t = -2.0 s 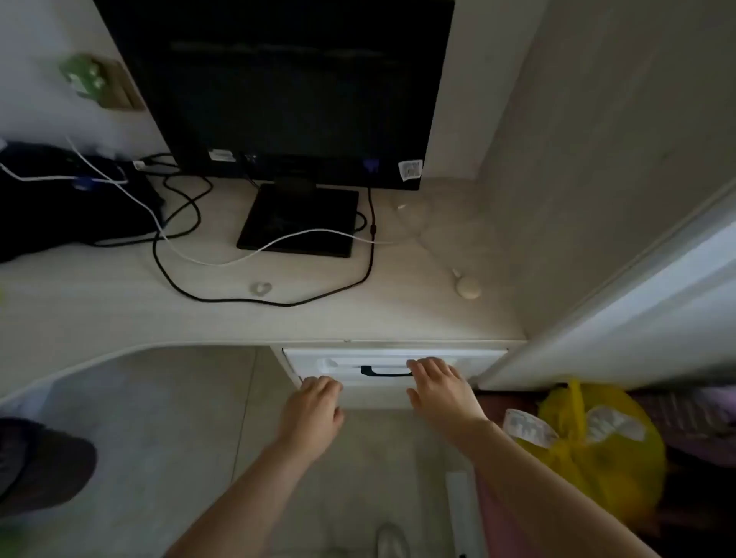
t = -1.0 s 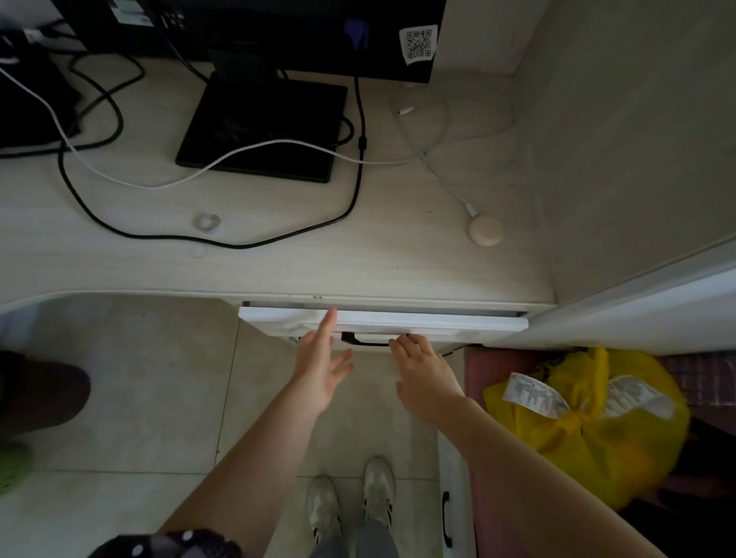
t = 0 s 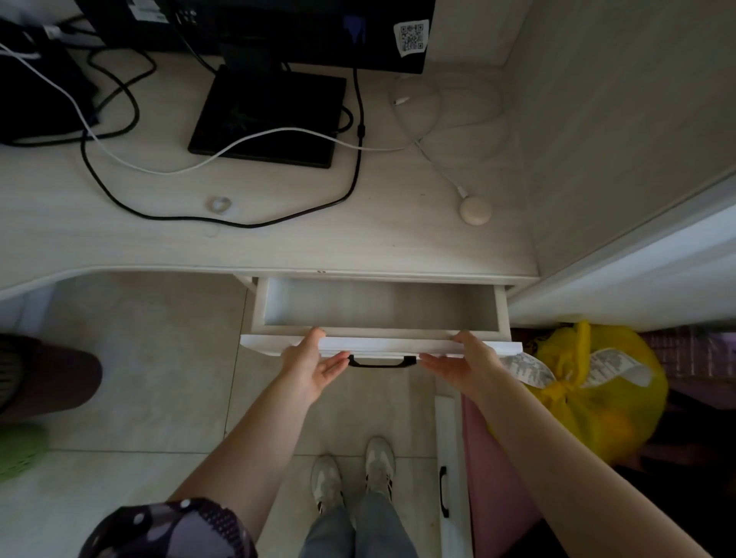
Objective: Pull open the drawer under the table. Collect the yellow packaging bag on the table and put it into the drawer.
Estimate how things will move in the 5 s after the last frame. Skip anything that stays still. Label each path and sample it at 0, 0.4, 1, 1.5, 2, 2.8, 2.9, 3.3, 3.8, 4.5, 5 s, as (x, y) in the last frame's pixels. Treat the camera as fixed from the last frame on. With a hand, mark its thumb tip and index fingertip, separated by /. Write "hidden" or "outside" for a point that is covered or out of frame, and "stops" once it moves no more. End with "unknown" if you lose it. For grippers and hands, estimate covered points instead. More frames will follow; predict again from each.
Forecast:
white drawer with black handle: (381, 320) (381, 350) (380, 365) (386, 355) (386, 355) hidden hidden hidden hidden hidden hidden
left hand: (329, 334)/(322, 341) (325, 401)/(324, 405) (307, 445)/(308, 445) (202, 478)/(211, 464) outside outside outside outside outside outside outside
right hand: (443, 339)/(449, 339) (448, 407)/(451, 403) (451, 447)/(453, 439) (349, 426)/(347, 430) (79, 452)/(100, 415) outside outside outside outside outside outside

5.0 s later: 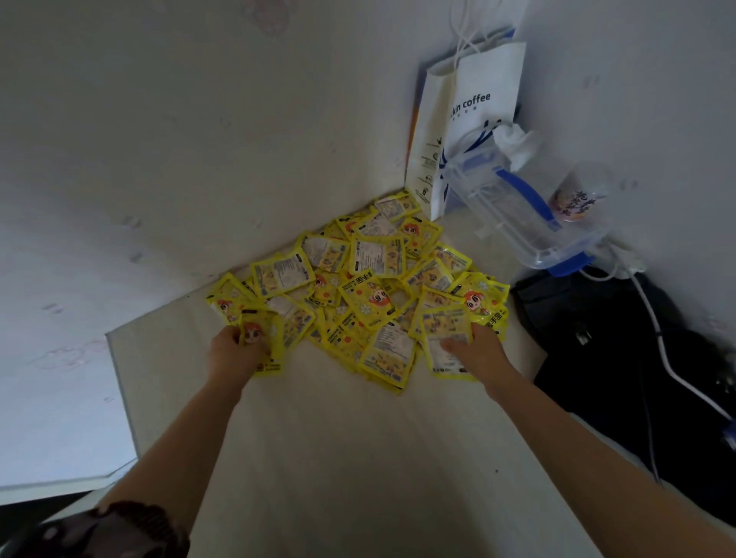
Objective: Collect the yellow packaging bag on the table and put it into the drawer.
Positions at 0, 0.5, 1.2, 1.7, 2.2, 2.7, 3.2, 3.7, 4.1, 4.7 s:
bunch of yellow packets: (262, 341) (227, 303) (236, 297) (244, 297) (239, 322) (273, 338) (278, 331) (275, 338) (271, 346) (271, 391)
bunch of yellow packets: (449, 339) (439, 316) (442, 317) (440, 315) (432, 335) (417, 363) (414, 359) (410, 357) (404, 359) (403, 379)
left hand: (263, 342)/(254, 345) (231, 301)/(226, 314) (238, 296)/(228, 307) (244, 295)/(222, 301) (244, 319)/(232, 327) (277, 333)/(275, 333) (284, 325)/(279, 328) (278, 332)/(271, 335) (274, 341)/(265, 344) (267, 389)/(261, 391)
right hand: (442, 339)/(442, 331) (435, 307)/(450, 311) (434, 306)/(449, 310) (432, 308)/(445, 307) (422, 325)/(433, 324) (409, 358)/(414, 360) (404, 351)/(413, 357) (399, 354)/(401, 354) (397, 354)/(402, 358) (407, 378)/(415, 382)

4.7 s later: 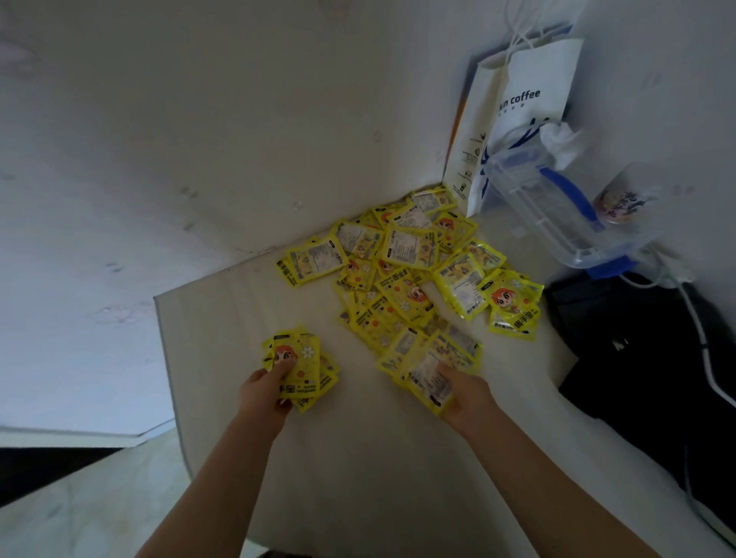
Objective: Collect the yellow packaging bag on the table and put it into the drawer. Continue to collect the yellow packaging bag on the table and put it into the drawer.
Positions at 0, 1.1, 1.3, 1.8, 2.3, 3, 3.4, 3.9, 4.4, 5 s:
bunch of yellow packets: (299, 366) outside outside outside outside outside outside outside outside outside
bunch of yellow packets: (428, 368) outside outside outside outside outside outside outside stops
left hand: (296, 362)/(289, 365) outside/(319, 557) outside outside outside outside outside outside outside outside
right hand: (432, 366)/(439, 373) outside outside outside outside outside outside outside outside outside

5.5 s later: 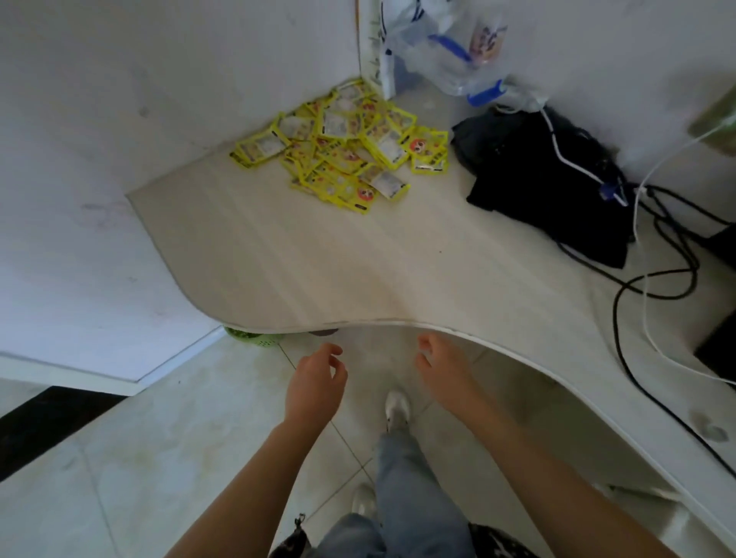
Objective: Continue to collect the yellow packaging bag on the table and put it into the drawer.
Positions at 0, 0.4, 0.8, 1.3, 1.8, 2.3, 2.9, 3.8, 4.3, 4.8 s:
bunch of yellow packets: (343, 156) (343, 156) (343, 156) (345, 156) (338, 160) (314, 157) (267, 148) (261, 156) (271, 150) (320, 182)
bunch of yellow packets: (384, 183) (384, 183) (384, 183) (380, 182) (381, 189) (390, 172) (417, 151) (415, 157) (402, 173) (373, 183)
left hand: (340, 361)/(339, 349) (328, 263)/(328, 256) (329, 199)/(329, 199) (341, 148)/(352, 145) (349, 155)/(360, 148) (321, 157)/(319, 146) (267, 140)/(261, 133) (259, 150)/(250, 143) (278, 135)/(261, 117) (322, 163)/(315, 162)
right hand: (421, 352)/(419, 340) (401, 243)/(400, 236) (397, 181)/(397, 178) (385, 169)/(392, 164) (383, 182)/(390, 168) (391, 167)/(395, 160) (417, 146)/(426, 140) (412, 154)/(421, 148) (395, 162)/(413, 147) (366, 177)/(371, 173)

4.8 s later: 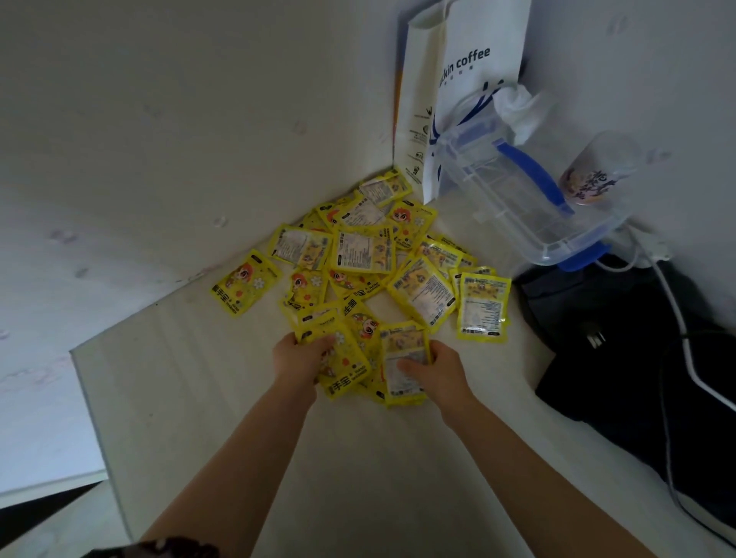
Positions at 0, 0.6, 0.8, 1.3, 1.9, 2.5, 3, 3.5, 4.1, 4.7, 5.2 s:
bunch of yellow packets: (331, 350) (355, 344) (358, 345) (380, 346) (358, 377) (368, 501) outside outside outside outside outside
bunch of yellow packets: (405, 361) (411, 368) (431, 363) (430, 358) (458, 385) (487, 500) outside outside outside outside outside
left hand: (336, 339)/(325, 336) (357, 328)/(344, 321) (361, 329)/(348, 319) (386, 328)/(370, 321) (359, 365)/(351, 360) (362, 493)/(358, 472) outside outside outside outside outside
right hand: (396, 365)/(403, 353) (405, 367)/(408, 357) (426, 358)/(429, 350) (424, 347)/(434, 342) (459, 378)/(462, 364) (491, 495)/(489, 467) outside outside outside outside outside

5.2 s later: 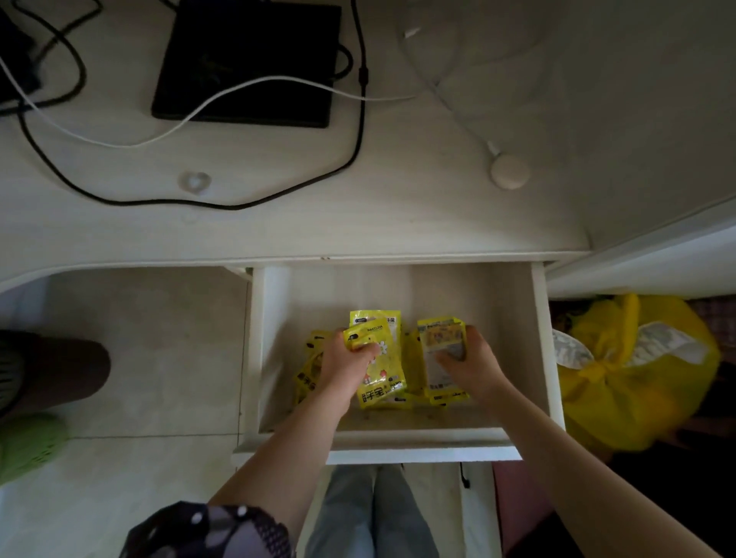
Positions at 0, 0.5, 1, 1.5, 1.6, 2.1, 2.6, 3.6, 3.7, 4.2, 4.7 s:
bunch of yellow packets: (440, 360) (437, 359) (431, 383) (431, 383) (431, 383) hidden hidden hidden hidden hidden hidden
left hand: (378, 344)/(366, 337) (362, 358)/(350, 341) (330, 389)/(323, 367) (158, 531)/(157, 503) outside/(101, 543) outside outside outside outside outside outside
right hand: (439, 356)/(450, 339) (453, 352)/(457, 332) (426, 362)/(427, 333) (255, 454)/(244, 414) (205, 482)/(197, 440) outside outside outside outside outside outside

